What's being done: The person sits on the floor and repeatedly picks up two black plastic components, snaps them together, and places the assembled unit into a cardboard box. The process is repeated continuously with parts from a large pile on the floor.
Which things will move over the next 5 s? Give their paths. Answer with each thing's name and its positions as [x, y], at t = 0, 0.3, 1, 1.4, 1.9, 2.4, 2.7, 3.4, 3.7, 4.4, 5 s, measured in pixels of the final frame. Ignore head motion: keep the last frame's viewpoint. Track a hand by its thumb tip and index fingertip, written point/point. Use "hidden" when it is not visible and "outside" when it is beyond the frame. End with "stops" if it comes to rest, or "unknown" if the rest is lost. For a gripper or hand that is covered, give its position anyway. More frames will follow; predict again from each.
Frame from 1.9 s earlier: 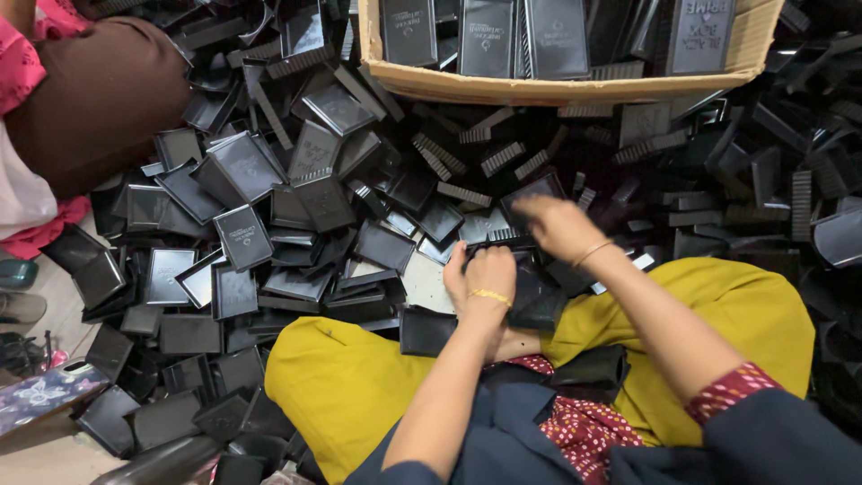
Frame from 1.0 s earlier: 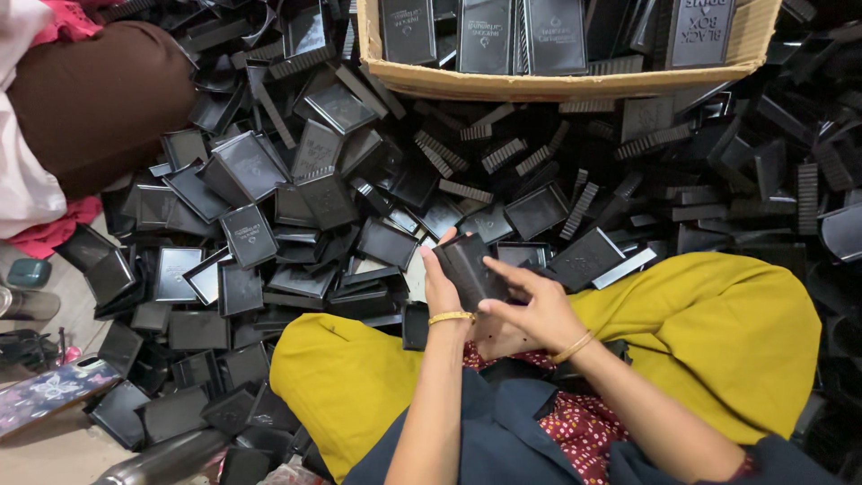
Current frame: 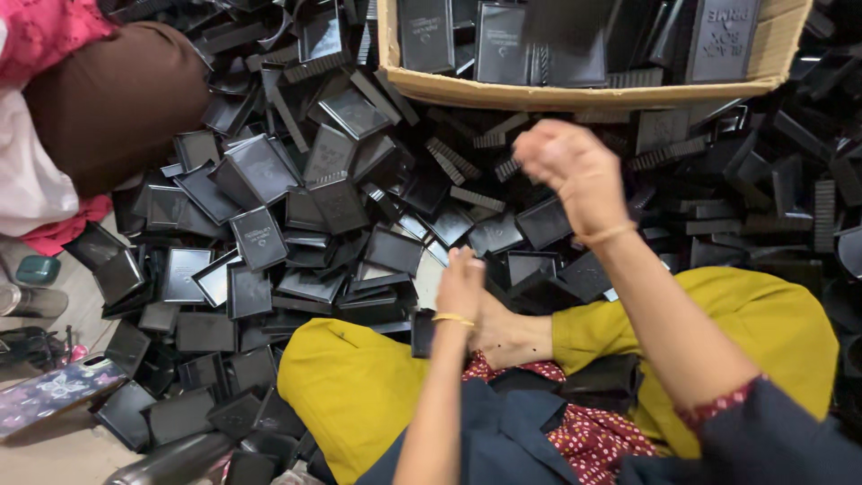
black plastic case lid: [566, 16] [515, 46] stops
black plastic case base: hidden [493, 289] [454, 292] [465, 307] [471, 235] hidden hidden hidden hidden hidden hidden
black plastic case lid: hidden [482, 240] [483, 282] [476, 306] [474, 227] hidden hidden hidden hidden hidden hidden
black plastic case base: hidden hidden hidden hidden hidden [454, 242] [413, 246] [476, 305] [473, 295] [478, 296] [475, 197]
black plastic case lid: hidden hidden hidden hidden hidden hidden [527, 218] [494, 270] [491, 289] [487, 292] [479, 191]
left hand: [474, 256]/[466, 247] [467, 279]/[450, 257] [418, 253]/[446, 238] [436, 257]/[474, 260] [417, 242]/[438, 248] [435, 251]/[428, 236] [392, 251]/[375, 226] [445, 262]/[477, 247] [448, 258]/[474, 243] [453, 266]/[477, 248] [436, 245]/[433, 240]
right hand: [553, 148]/[542, 135] [496, 248]/[479, 214] [483, 286]/[485, 250] [474, 309]/[471, 291] [488, 258]/[497, 239] [486, 287]/[491, 286] [521, 255]/[524, 255] [490, 299]/[494, 259] [487, 304]/[497, 260] [485, 308]/[492, 267] [506, 217]/[512, 211]

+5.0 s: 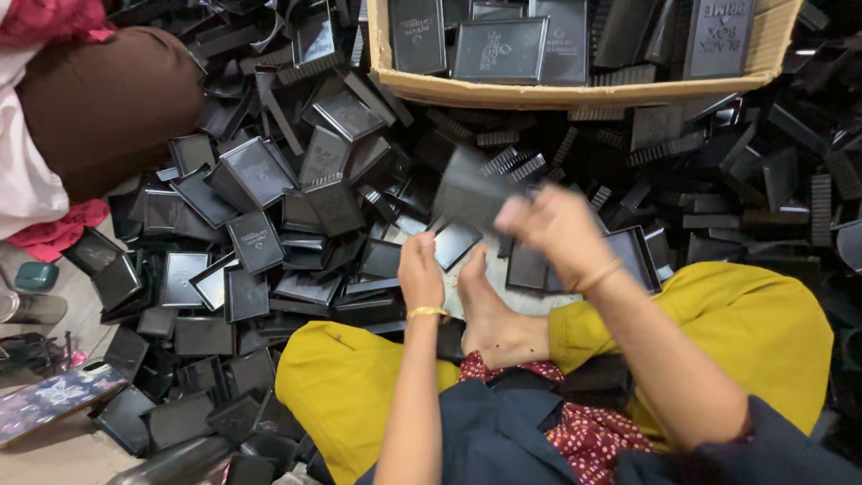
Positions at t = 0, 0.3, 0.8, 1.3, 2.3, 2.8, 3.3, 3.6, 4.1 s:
black plastic case base: [454, 244] [453, 245] hidden hidden [466, 290] [471, 234] hidden hidden hidden
black plastic case lid: [573, 216] [573, 216] [556, 209] [567, 220] [476, 286] [474, 225] hidden hidden hidden
black plastic case base: hidden hidden hidden hidden [538, 286] [535, 284] [533, 283] [520, 271] [486, 286]
black plastic case lid: hidden hidden hidden hidden hidden hidden [572, 247] [579, 261] [500, 275]
left hand: [434, 245]/[431, 240] [444, 266]/[438, 253] [440, 287]/[441, 251] [453, 322]/[454, 301] [434, 260]/[464, 245] [422, 251]/[439, 250] [510, 277]/[507, 241] [511, 267]/[513, 245] [462, 254]/[482, 241]
right hand: [502, 216]/[509, 210] [492, 225]/[489, 205] [544, 221]/[558, 185] [591, 233]/[585, 232] [485, 320]/[482, 276] [494, 253]/[525, 254] [567, 277]/[558, 262] [595, 246]/[603, 243] [499, 307]/[517, 292]

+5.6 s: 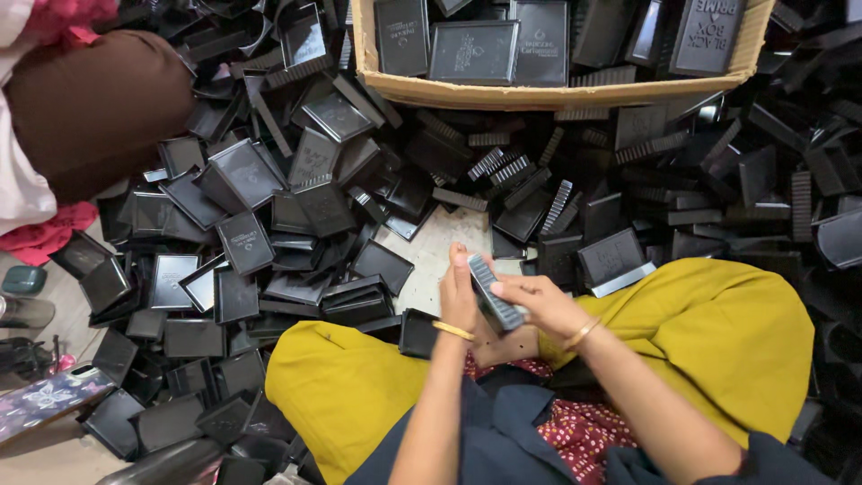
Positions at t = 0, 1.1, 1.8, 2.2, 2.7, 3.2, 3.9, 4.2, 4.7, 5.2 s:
black plastic case base: hidden [492, 263] [468, 298] [475, 319] [523, 76] hidden hidden hidden hidden hidden
black plastic case lid: hidden [551, 255] [480, 290] [480, 308] [526, 67] hidden hidden hidden hidden hidden
black plastic case base: hidden hidden hidden hidden hidden [418, 259] [427, 298] [470, 293] [477, 316] [516, 94]
black plastic case lid: hidden hidden hidden hidden hidden [534, 210] [522, 247] [488, 286] [484, 307] [519, 87]
left hand: [456, 256]/[470, 244] [489, 250]/[480, 226] [444, 265]/[466, 245] [437, 260]/[447, 273] [380, 289]/[377, 258] [422, 273]/[402, 264] [370, 272]/[415, 246] [432, 260]/[460, 242] [467, 277]/[463, 277] [428, 250]/[404, 237]
right hand: [495, 291]/[485, 281] [542, 279]/[539, 233] [476, 293]/[484, 257] [485, 295]/[471, 303] [592, 120]/[566, 106] [531, 229]/[549, 201] [514, 270]/[534, 224] [485, 309]/[495, 257] [487, 311]/[473, 303] [559, 185]/[545, 167]

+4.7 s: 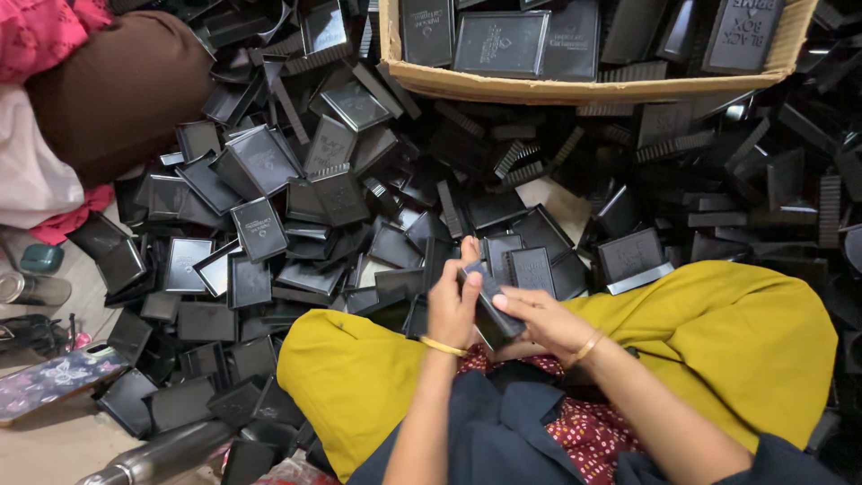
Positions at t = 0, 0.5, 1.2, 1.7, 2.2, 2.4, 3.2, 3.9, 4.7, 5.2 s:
black plastic case base: [486, 311] [537, 87] hidden hidden hidden hidden hidden hidden hidden hidden
black plastic case lid: [494, 302] [540, 80] [634, 43] stops
black plastic case base: hidden [429, 235] [446, 276] [455, 271] [456, 282] [463, 296] hidden hidden hidden hidden
black plastic case lid: hidden hidden [472, 262] [467, 265] [466, 276] [470, 285] hidden hidden hidden hidden
black plastic case base: hidden hidden hidden hidden hidden hidden [440, 255] [337, 191] [472, 250] [460, 272]
black plastic case lid: hidden hidden hidden hidden hidden hidden [538, 225] [500, 278] [483, 244] [479, 263]
left hand: [478, 272]/[473, 271] [439, 243]/[415, 230] [404, 244]/[439, 222] [418, 237]/[444, 215] [415, 246]/[448, 222] [435, 238]/[427, 262] [441, 244]/[438, 223] [300, 175]/[283, 161] [433, 220]/[463, 213] [416, 225]/[454, 220]
right hand: [497, 306]/[482, 298] [577, 182]/[563, 163] [485, 296]/[487, 249] [478, 304]/[478, 255] [483, 309]/[475, 267] [487, 300]/[475, 295] [517, 255]/[523, 211] [522, 266]/[511, 242] [482, 282]/[497, 221] [487, 296]/[491, 239]

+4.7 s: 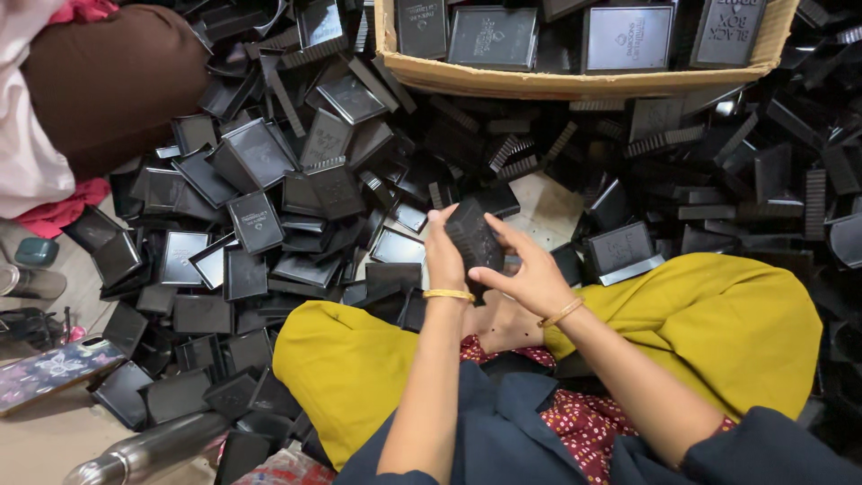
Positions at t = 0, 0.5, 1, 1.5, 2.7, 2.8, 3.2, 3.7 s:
cardboard box: [582, 46] [582, 46] [582, 46] [582, 46] [582, 46] [582, 46] [582, 46] outside
black plastic case base: [467, 245] [455, 267] [456, 279] [465, 299] hidden hidden hidden hidden
black plastic case lid: [478, 238] [474, 257] [463, 273] [472, 290] hidden hidden hidden hidden
black plastic case base: hidden hidden hidden hidden [464, 269] [463, 276] [452, 286] hidden
black plastic case lid: hidden hidden hidden hidden [475, 263] [471, 272] [457, 274] hidden
left hand: [429, 215]/[459, 209] [412, 220]/[450, 215] [405, 245]/[434, 239] [428, 247]/[434, 261] [431, 237]/[458, 221] [429, 237]/[461, 228] [404, 244]/[423, 250] [455, 206]/[470, 200]
right hand: [477, 276]/[492, 216] [482, 290]/[486, 233] [476, 313]/[478, 261] [478, 303]/[503, 301] [479, 292]/[484, 249] [485, 292]/[483, 261] [466, 302]/[476, 276] [533, 101]/[545, 84]

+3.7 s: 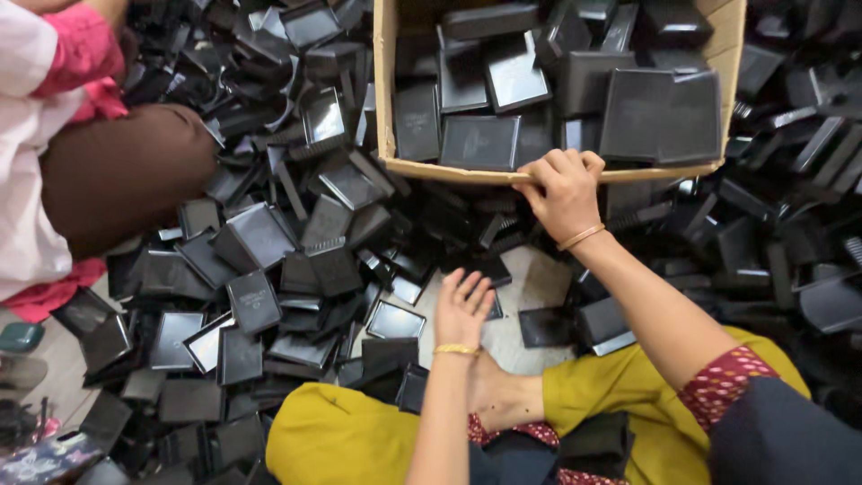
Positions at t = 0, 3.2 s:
cardboard box: [555, 81] outside
left hand: [447, 276]/[461, 268] outside
right hand: [516, 182]/[525, 168] outside

